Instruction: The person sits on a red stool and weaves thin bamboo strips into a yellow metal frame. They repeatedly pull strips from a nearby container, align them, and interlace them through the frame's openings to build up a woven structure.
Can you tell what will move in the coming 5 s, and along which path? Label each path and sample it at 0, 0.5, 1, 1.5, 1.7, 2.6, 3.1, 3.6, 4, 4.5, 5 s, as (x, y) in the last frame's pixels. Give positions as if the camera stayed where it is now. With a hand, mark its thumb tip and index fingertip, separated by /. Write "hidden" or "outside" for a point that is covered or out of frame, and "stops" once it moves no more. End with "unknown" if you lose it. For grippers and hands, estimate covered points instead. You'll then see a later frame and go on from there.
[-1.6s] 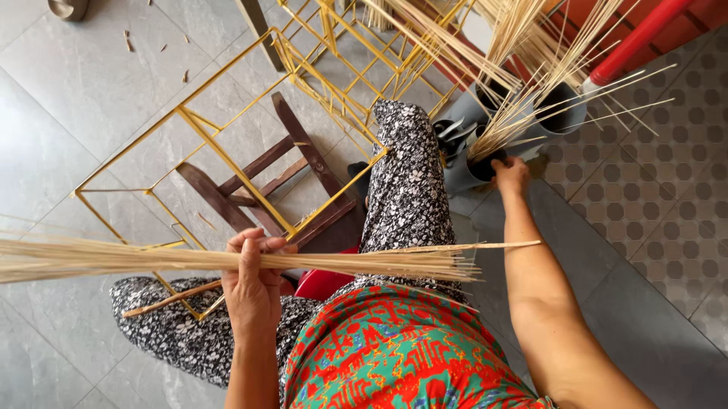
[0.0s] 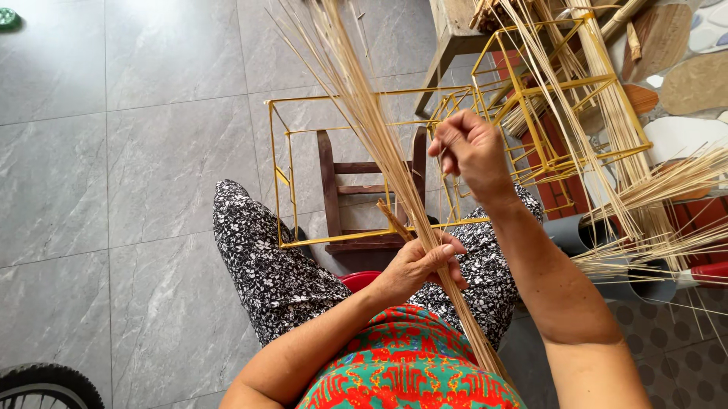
bundle of thin bamboo sticks: (404, 193) (385, 209) (363, 208) (349, 196) (335, 165) outside outside outside outside outside outside
flat brown weaving strip: (438, 267) (463, 319) (443, 302) (439, 304) (447, 304) (454, 303) stops
left hand: (447, 247)/(462, 253) (426, 259)/(429, 260) (403, 241)/(410, 240) (385, 216)/(393, 215) (383, 187)/(389, 186) (406, 222)/(413, 207) (366, 218)/(373, 208) (365, 218)/(371, 209) (450, 250)/(458, 229) (642, 327)/(671, 267) (567, 270)/(561, 259)

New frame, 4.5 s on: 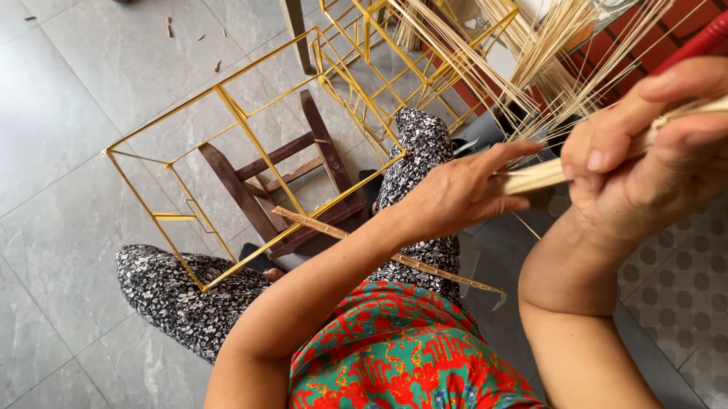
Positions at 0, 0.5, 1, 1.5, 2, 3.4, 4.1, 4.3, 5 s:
bundle of thin bamboo sticks: (626, 142) (584, 103) (639, 180) (708, 141) (563, 132) stops
yellow metal wire frame: (256, 156) (256, 156) (256, 156) (256, 156) (256, 156) (263, 152) (277, 161) (275, 159) (262, 160)
flat brown weaving strip: (392, 257) (392, 257) (392, 257) (392, 257) (391, 254) (390, 211) (370, 269) (393, 246) (384, 214)
dark wooden stool: (284, 180) (284, 180) (284, 180) (284, 180) (284, 180) (284, 180) (284, 180) (284, 180) (290, 162)
left hand: (530, 213)/(537, 141) (474, 175)/(467, 167) (508, 227)/(511, 193) (405, 215)/(407, 188) (314, 232)/(310, 208) (193, 263)/(200, 261) (188, 271)/(198, 263) (182, 267)/(196, 259) (181, 274)/(198, 267)
right hand: (705, 137)/(656, 103) (497, 123)/(497, 116) (601, 189)/(597, 192) (688, 124)/(693, 123) (578, 148)/(599, 138) (359, 197)/(354, 194) (355, 259)/(350, 256) (353, 252)/(357, 249) (347, 209)/(352, 205)

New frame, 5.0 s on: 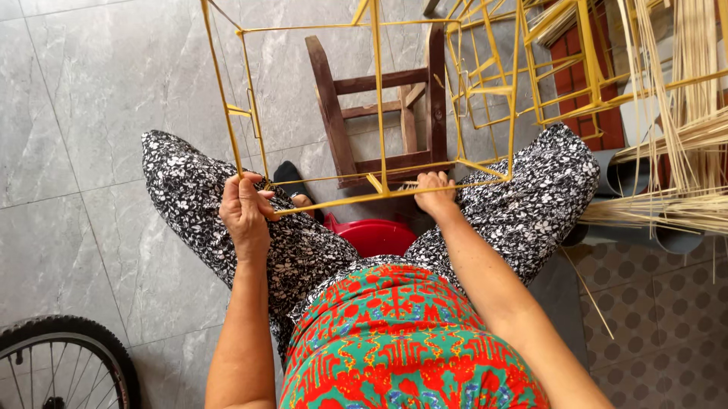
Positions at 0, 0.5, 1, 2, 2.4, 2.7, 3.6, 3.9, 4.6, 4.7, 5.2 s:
yellow metal wire frame: (370, 97) (374, 103) (380, 97) (390, 99) (396, 91) (394, 92) (380, 109) (366, 112) (376, 110) (375, 109) (385, 107)
flat brown weaving strip: (438, 202) (488, 198) (487, 195) (462, 202) (454, 186) (421, 256) (340, 224) (310, 251) (329, 59) (321, 28) (302, 101)
left hand: (243, 179)/(260, 179) (251, 174)/(266, 172) (229, 178)/(225, 157) (239, 173)/(255, 173) (246, 157)/(265, 147) (225, 164)/(243, 149) (247, 189)/(250, 189) (245, 204)/(247, 190) (263, 184)/(259, 179) (263, 184)/(259, 180) (268, 178)/(262, 178)
right hand: (411, 182)/(416, 180) (468, 181)/(462, 171) (463, 181)/(454, 176) (435, 196)/(436, 201) (434, 181)/(435, 188) (405, 246)/(401, 253) (305, 216)/(310, 232) (284, 244)/(293, 257) (344, 41)/(297, 61) (383, 9)/(328, 24) (293, 171)/(285, 157)

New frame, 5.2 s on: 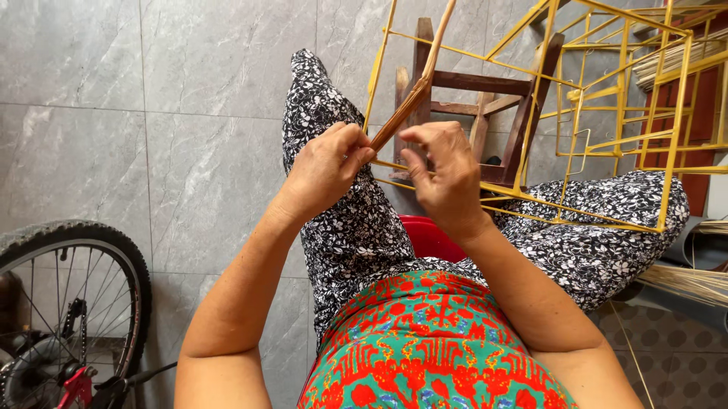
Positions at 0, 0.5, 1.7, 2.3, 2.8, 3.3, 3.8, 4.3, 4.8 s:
flat brown weaving strip: (425, 80) (428, 82) (425, 252) (472, 56) (434, 19) (420, 24) (411, 40) stops
left hand: (371, 151)/(363, 149) (373, 147)/(364, 139) (367, 159)/(374, 151) (378, 155)/(382, 153) (383, 148)/(379, 143) (384, 138)/(379, 143) (376, 156)/(365, 152) (373, 156)/(363, 152) (375, 155)/(371, 145)
right hand: (405, 152)/(405, 135) (391, 191)/(382, 189) (442, 306)/(417, 290) (400, 149)/(389, 134) (403, 4)/(406, 16) outside outside outside outside

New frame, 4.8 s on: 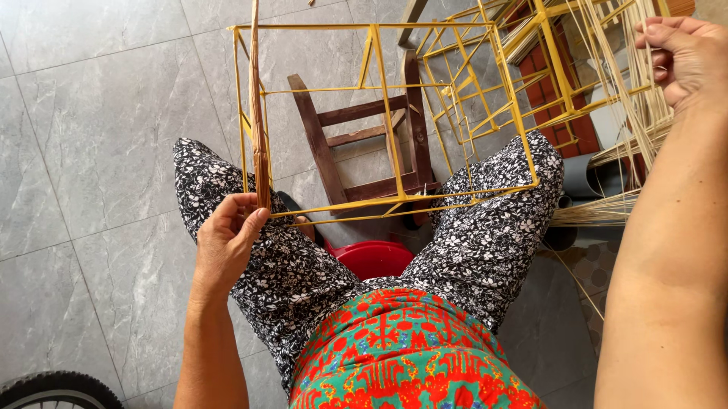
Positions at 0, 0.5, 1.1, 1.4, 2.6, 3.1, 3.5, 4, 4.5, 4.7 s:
yellow metal wire frame: (381, 122) (381, 120) (380, 130) (380, 138) (384, 129) (386, 126) (386, 126) (380, 131) stops
flat brown weaving strip: (257, 108) (258, 109) (254, 133) (247, 141) (252, 164) (235, 147) (232, 147) (282, 172) (326, 276) (350, 189)
thin bamboo stick: (648, 51) (616, 74) (332, 111) (276, 181) (277, 182) (280, 182) (284, 184) (260, 198) (283, 192) (272, 198)
left hand: (266, 210)/(263, 202) (268, 206)/(267, 204) (271, 198)/(271, 203) (268, 197)/(270, 200) (262, 195)/(228, 142) (267, 194)/(243, 144) (271, 202)/(285, 191) (275, 208)/(269, 209) (283, 206)/(286, 202) (276, 201)/(284, 208)
right hand: (648, 32)/(652, 28) (656, 10)/(653, 17) (343, 54)/(344, 58) (273, 136)/(278, 137) (287, 196)/(279, 166) (269, 206)/(265, 184) (276, 201)/(273, 192) (309, 224)/(309, 218) (326, 282)/(317, 287) (338, 193)/(317, 209)

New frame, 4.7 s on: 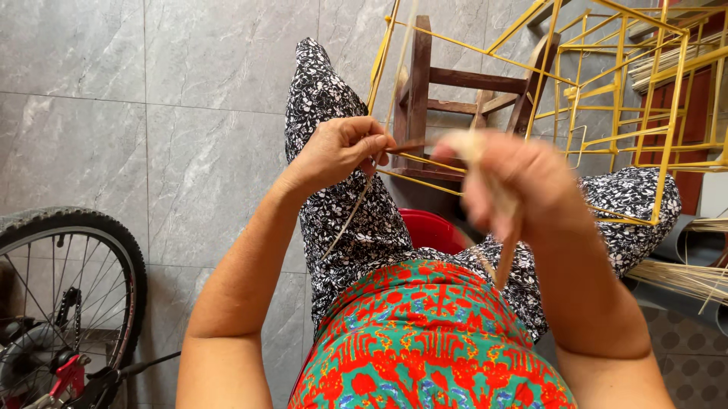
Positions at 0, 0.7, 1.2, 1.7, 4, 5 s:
yellow metal wire frame: (528, 107) (525, 108) (528, 106) (544, 82) (510, 119) (521, 116)
flat brown weaving strip: (478, 153) (447, 67) (462, 184) (476, 6) (409, 92) (405, 93)
thin bamboo stick: (383, 134) (381, 131) (379, 128) (392, 106) (379, 144) (382, 142)
thin bamboo stick: hidden hidden hidden hidden (452, 100) (407, 138)
left hand: (388, 138)/(389, 149) (396, 133)/(378, 149) (386, 128)/(375, 126) (398, 141)/(396, 152) (400, 132)/(398, 139) (400, 134)/(391, 130)
right hand: (484, 152)/(445, 160) (397, 148)/(408, 119) (476, 198)/(450, 196) outside (504, 30)/(493, 38) (456, 90)/(450, 84)

